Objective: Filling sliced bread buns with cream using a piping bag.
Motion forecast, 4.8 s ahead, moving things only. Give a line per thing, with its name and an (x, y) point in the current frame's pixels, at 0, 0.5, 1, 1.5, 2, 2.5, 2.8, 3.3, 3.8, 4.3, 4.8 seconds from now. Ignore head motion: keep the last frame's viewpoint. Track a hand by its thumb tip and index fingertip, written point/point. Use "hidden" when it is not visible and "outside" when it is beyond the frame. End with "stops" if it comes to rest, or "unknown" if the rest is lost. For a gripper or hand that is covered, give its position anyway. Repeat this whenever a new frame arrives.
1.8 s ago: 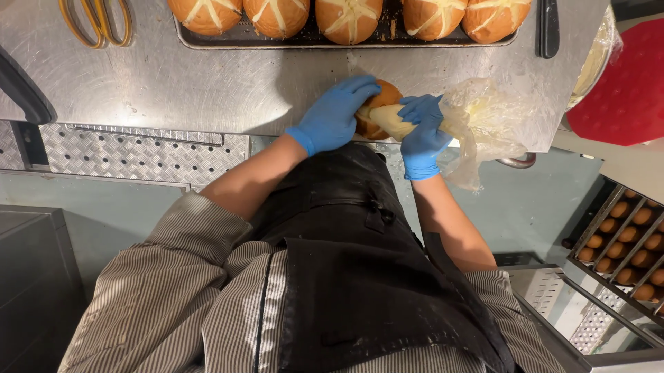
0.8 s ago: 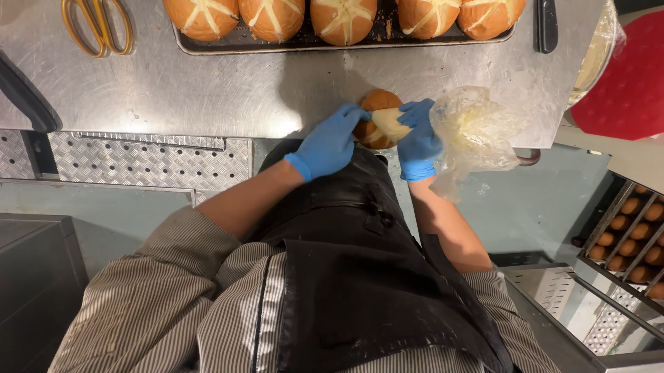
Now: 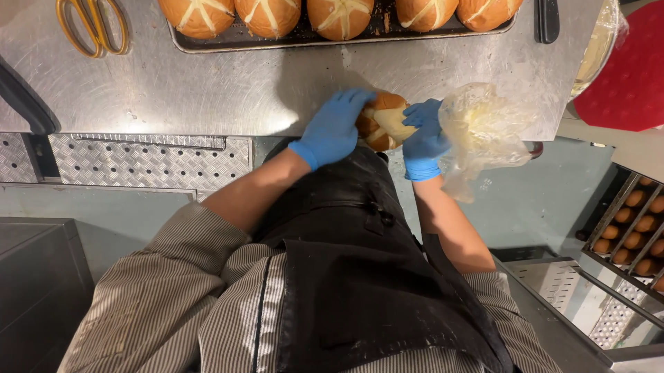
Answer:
clear piping bag of cream: (448, 122) (441, 127) (537, 144) (556, 179) (565, 168) (574, 150) (585, 126) (547, 97) (491, 115) (458, 105) (458, 109)
round scored bread bun: (382, 120) (381, 119) (397, 121) (371, 33) outside outside outside outside hidden hidden hidden
round scored bread bun: hidden hidden hidden outside outside outside outside (393, 101) (388, 104) (382, 107) (382, 108)
left hand: (350, 124)/(372, 102) (348, 131)/(359, 107) (377, 139)/(379, 122) (334, 42)/(342, 25) outside outside outside (383, 138)/(405, 97) (366, 156)/(380, 118) (350, 142)/(365, 103) (352, 119)/(375, 105)
right hand: (429, 109)/(416, 122) (425, 112)/(414, 123) (566, 131)/(534, 131) (580, 164)/(549, 170) (594, 152)/(559, 156) (614, 149)/(573, 128) (617, 128)/(575, 115) (578, 82)/(546, 79) (489, 98)/(463, 112) (428, 94)/(413, 111) (442, 89)/(425, 110)

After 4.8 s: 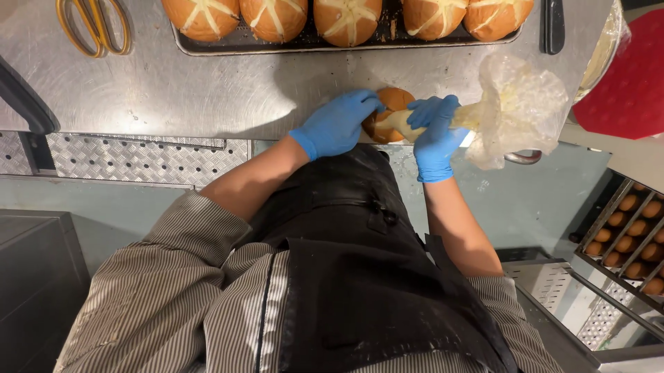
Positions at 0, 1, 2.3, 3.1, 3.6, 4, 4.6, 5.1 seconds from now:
clear piping bag of cream: (465, 116) (463, 114) (452, 130) (458, 135) (529, 151) (542, 182) (573, 178) (583, 165)
round scored bread bun: (389, 114) (391, 118) (386, 123) (388, 127) (387, 121) (406, 112) outside outside
left hand: (357, 122)/(381, 109) (361, 125)/(385, 99) (354, 131)/(376, 107) (367, 121)/(400, 100) (362, 162)/(369, 138) (394, 126)/(391, 114) outside outside
right hand: (449, 96)/(431, 115) (448, 93)/(423, 114) (435, 110)/(417, 125) (443, 113)/(426, 128) (562, 142)/(528, 144) (558, 170)/(533, 170) (586, 164)/(560, 169) (601, 151)/(571, 157)

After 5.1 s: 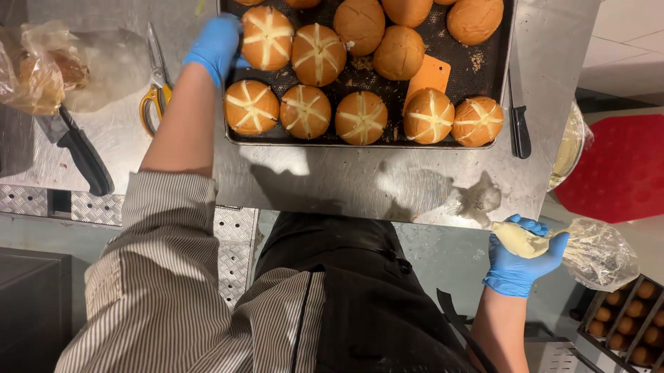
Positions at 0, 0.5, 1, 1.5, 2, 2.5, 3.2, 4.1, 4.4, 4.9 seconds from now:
clear piping bag of cream: (555, 247) (557, 263) (550, 224) (490, 191) (456, 188) (449, 188) (450, 189) (456, 194) (449, 199) (452, 208)
round scored bread bun: (359, 25) (372, 23) (403, 196) (393, 188) (392, 189) (390, 190) (388, 192) (391, 199) (389, 204) (392, 205)
left hand: (240, 23)/(250, 25) (363, 31)/(361, 16) (393, 199)/(419, 182) (381, 228)/(389, 195) (381, 226)/(381, 192) (366, 185)/(388, 164) (357, 199)/(373, 184) (379, 195)/(397, 186) (365, 205)/(386, 190) (377, 200)/(393, 193)
right hand: (570, 236)/(544, 239) (571, 253)/(544, 252) (549, 223)/(532, 217) (476, 186)/(463, 191) (418, 183)/(411, 194) (425, 176)/(411, 192) (429, 174)/(414, 190) (433, 182)/(420, 197) (428, 188)/(411, 197) (429, 195)/(421, 211)

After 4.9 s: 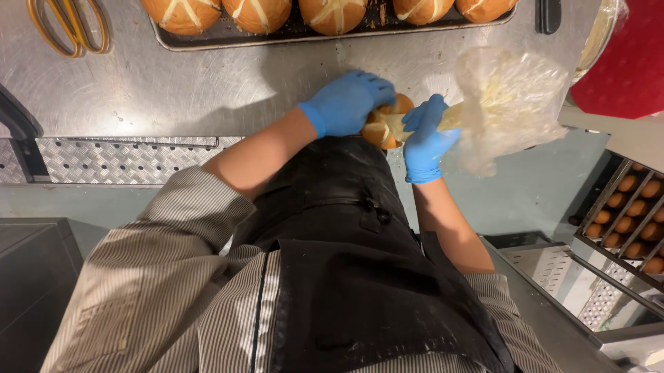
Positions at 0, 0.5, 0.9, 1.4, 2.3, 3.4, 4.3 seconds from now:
clear piping bag of cream: (462, 112) (461, 116) (544, 131) (542, 122) (470, 102) (594, 136) (602, 52)
round scored bread bun: (388, 120) (387, 122) (392, 123) (394, 120) (375, 114) (391, 112) outside
left hand: (370, 116)/(388, 104) (351, 150)/(361, 127) (362, 149)/(369, 131) (385, 93)/(426, 86) (342, 127)/(364, 100) (376, 116)/(372, 104) outside
right hand: (432, 99)/(423, 121) (425, 107)/(417, 113) (544, 112)/(515, 144) (539, 105)/(510, 136) (433, 100)/(415, 112) (619, 119)/(577, 131) (550, 56)/(525, 66)

